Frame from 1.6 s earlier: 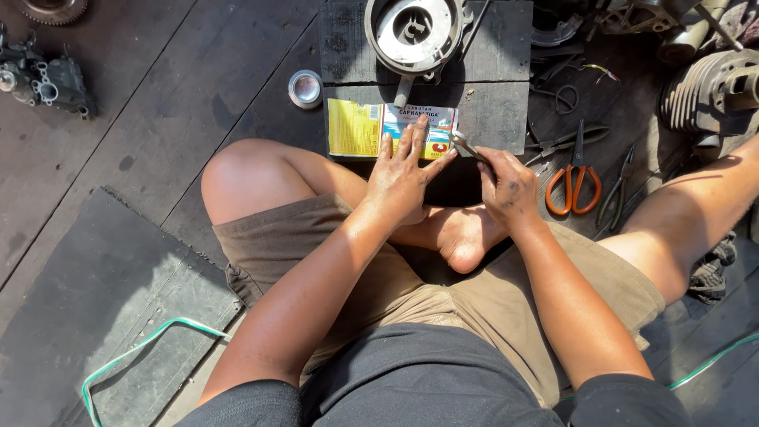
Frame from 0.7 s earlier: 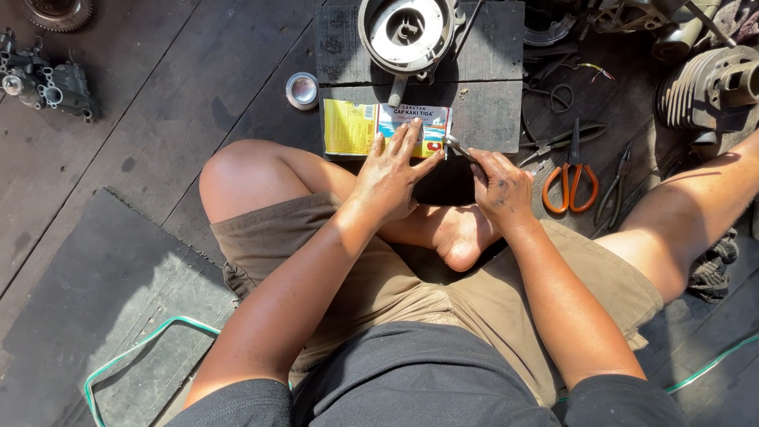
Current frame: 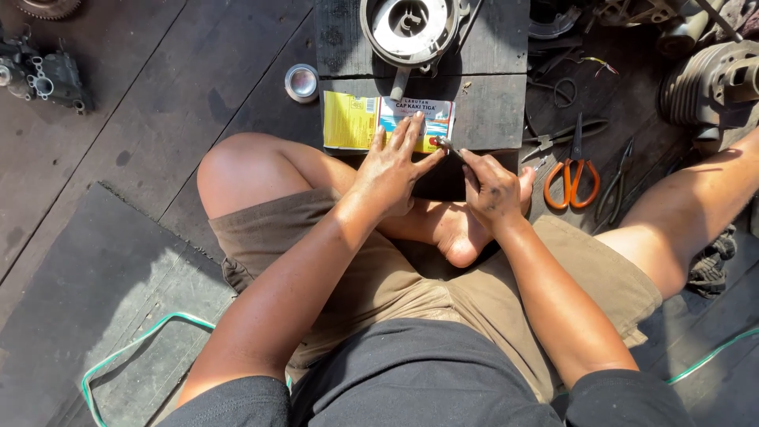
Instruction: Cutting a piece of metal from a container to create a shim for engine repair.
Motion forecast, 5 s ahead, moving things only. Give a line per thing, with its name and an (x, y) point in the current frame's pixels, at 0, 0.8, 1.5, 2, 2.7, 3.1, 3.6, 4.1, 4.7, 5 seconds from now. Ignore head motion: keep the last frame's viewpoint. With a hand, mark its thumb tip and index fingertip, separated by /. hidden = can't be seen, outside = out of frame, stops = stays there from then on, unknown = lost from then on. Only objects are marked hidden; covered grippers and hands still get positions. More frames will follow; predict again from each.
open-ended steel wrench: (457, 154) (473, 152) (461, 152) (461, 153) (467, 143) (469, 139) (459, 139) (462, 128) (457, 132) (465, 125)
right hand: (463, 164)/(457, 149) (475, 168)/(474, 154) (469, 164)/(465, 150) (468, 166)/(465, 149) (478, 159)/(474, 146) (478, 159)/(475, 139) (470, 159)/(465, 134) (469, 150)/(467, 120) (461, 153)/(459, 123) (472, 147)/(471, 116)

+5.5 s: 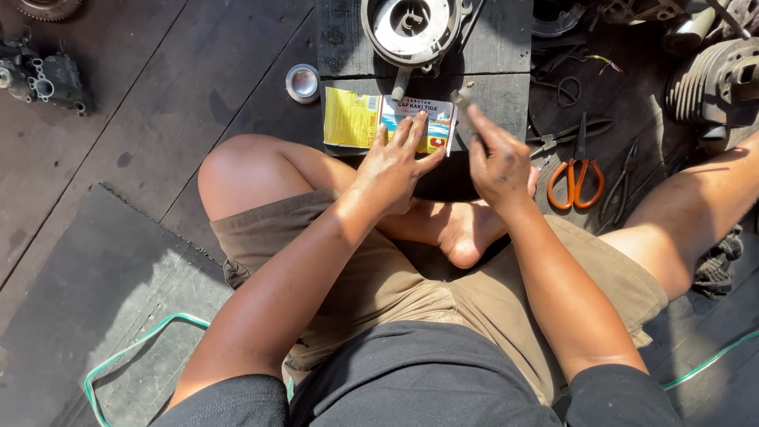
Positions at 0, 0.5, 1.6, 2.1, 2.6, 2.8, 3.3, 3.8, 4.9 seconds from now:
yellow printed metal sheet cut from a can: (388, 121) (388, 119) (386, 120) (392, 120) (395, 123) (393, 126) (394, 144) (393, 137) (380, 124)
open-ended steel wrench: (467, 113) (455, 120) (452, 119) (447, 148) (454, 156) (451, 161) (448, 172) (443, 184) (446, 161)
left hand: (405, 200)/(442, 149) (403, 200)/(442, 148) (406, 192)/(442, 147) (407, 192)/(437, 155) (414, 134)/(417, 130) (428, 130)/(434, 132) (431, 139)/(434, 141) (431, 136)/(431, 135) (424, 154)/(423, 130)
right hand: (479, 140)/(470, 108) (468, 141)/(454, 112) (470, 136)/(451, 111) (458, 161)/(446, 136) (465, 172)/(447, 143) (466, 175)/(448, 147) (463, 180)/(450, 155) (447, 194)/(446, 175) (456, 181)/(457, 164)

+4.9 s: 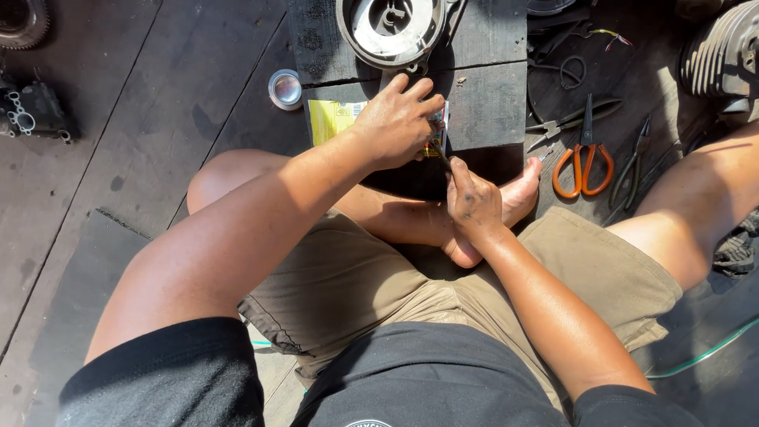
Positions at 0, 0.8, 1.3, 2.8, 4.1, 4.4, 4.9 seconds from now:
open-ended steel wrench: (442, 157) (443, 156) (445, 162) (432, 161) (426, 180) stops
left hand: (418, 152)/(415, 127) (418, 148)/(429, 126) (417, 147)/(423, 125) (413, 146)/(433, 120) (407, 134)/(435, 121) (408, 148)/(426, 122) (407, 138)/(435, 128)
right hand: (454, 176)/(454, 159) (456, 183)/(453, 163) (454, 183)/(451, 164) (446, 181)/(450, 176) (447, 191)/(432, 147) (450, 191)/(434, 153) (448, 195)/(431, 157)

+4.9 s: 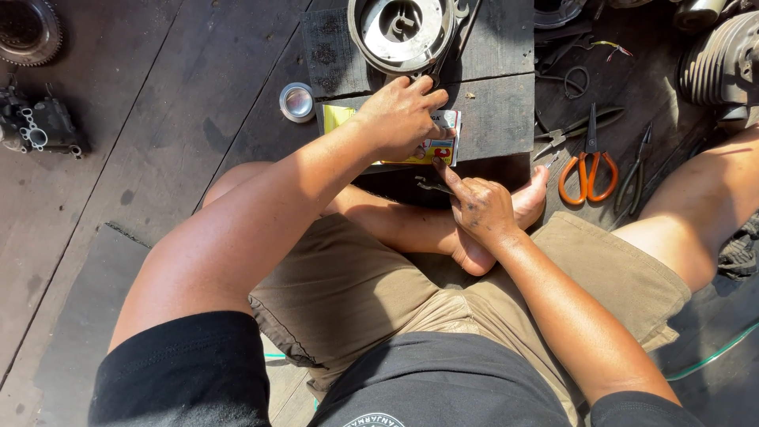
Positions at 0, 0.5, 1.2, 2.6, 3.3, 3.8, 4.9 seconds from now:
open-ended steel wrench: (438, 187) (437, 187) (455, 166) (442, 163) (441, 157) (469, 171) (475, 167)
right hand: (460, 198)/(443, 161) (449, 194)/(446, 158) (455, 182)/(457, 167) (452, 184)/(457, 164) (453, 185)/(454, 171) (465, 174)/(461, 162) (463, 171)/(451, 169)

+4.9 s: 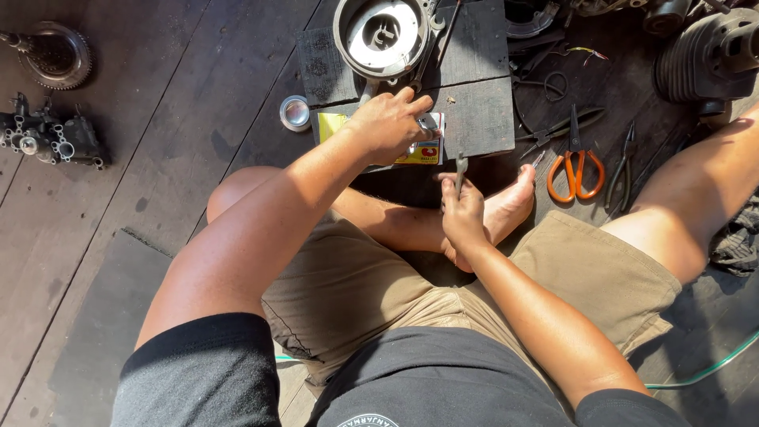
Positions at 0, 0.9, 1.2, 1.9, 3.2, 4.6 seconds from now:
yellow printed metal sheet cut from a can: (387, 139) (383, 136) (389, 134) (380, 181) (466, 186) (549, 244)
open-ended steel wrench: (459, 178) (469, 164) (467, 160) (501, 149) hidden (480, 191)
left hand: (402, 151)/(421, 137) (408, 152)/(421, 132) (416, 142)/(425, 129) (424, 141)/(434, 135) (446, 259)/(430, 247) (503, 303)/(520, 272)
right hand: (447, 182)/(437, 180) (442, 163)/(435, 168) (436, 155)/(431, 166) (474, 158)/(479, 146) (466, 217)/(479, 218) (580, 351)/(636, 321)

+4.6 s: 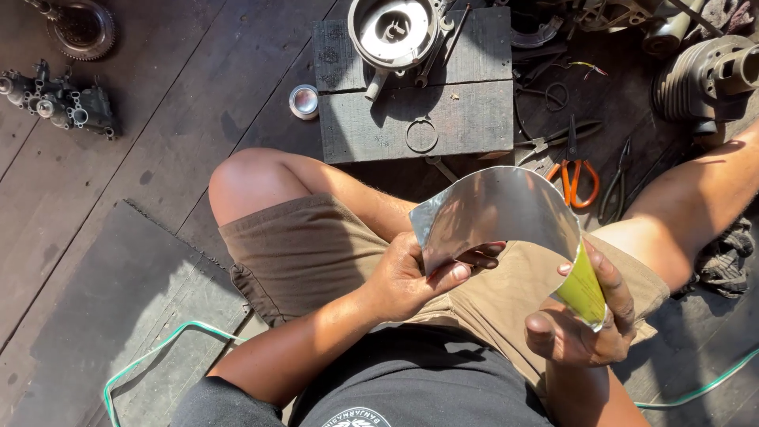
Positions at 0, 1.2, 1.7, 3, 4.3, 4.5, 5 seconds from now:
yellow printed metal sheet cut from a can: (510, 219) (458, 202) (441, 159) (478, 235) (449, 186) (466, 196) (448, 122)
orange-handled scissors: (572, 167) (572, 167) (563, 171) (532, 224) (546, 231) (527, 231) (489, 220)
left hand: (466, 273)/(483, 245) (438, 184)/(438, 187) (431, 149)/(429, 136) (470, 216)/(481, 188) (436, 168)/(421, 147) (463, 180)/(430, 119) (406, 128)/(419, 132)
right hand: (535, 324)/(583, 290) (450, 214)/(461, 186) (554, 183)/(572, 165) (513, 223)/(535, 207) (491, 238)/(521, 225) (464, 236)/(496, 211) (455, 252)/(480, 209)

